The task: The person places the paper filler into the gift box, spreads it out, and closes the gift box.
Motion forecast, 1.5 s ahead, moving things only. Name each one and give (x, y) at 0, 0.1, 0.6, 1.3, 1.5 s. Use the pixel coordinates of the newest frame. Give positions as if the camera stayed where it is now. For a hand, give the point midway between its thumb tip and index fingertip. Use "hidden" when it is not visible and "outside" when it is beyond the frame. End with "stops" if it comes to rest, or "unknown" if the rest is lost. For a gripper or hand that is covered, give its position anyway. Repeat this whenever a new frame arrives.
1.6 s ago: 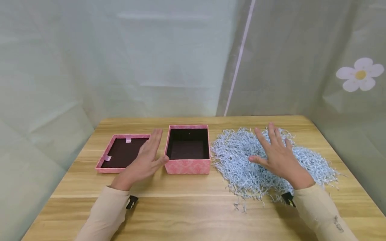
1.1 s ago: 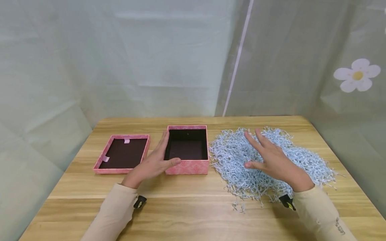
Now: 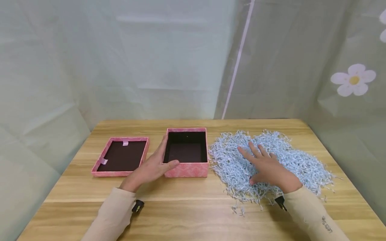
clump of light blue shredded paper: (233, 162) (233, 162) (232, 162) (235, 139) (237, 130)
right hand: (237, 166) (233, 168) (220, 173) (234, 135) (237, 130)

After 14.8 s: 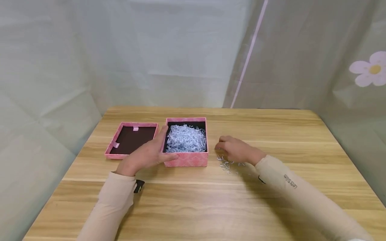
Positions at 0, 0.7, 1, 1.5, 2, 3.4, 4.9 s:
small bunch of blue paper scraps: (226, 163) (226, 169) (234, 169) (235, 169) (233, 170) (231, 173) (230, 171)
right hand: (214, 151) (218, 169) (234, 159) (238, 165) (234, 165) (240, 185) (221, 168)

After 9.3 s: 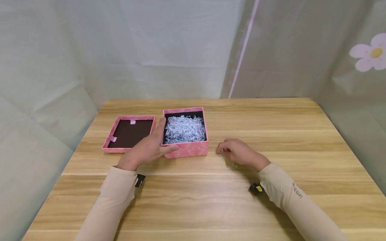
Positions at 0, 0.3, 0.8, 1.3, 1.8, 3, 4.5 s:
right hand: (214, 155) (219, 154) (228, 162) (227, 166) (222, 169) (219, 158) (194, 111)

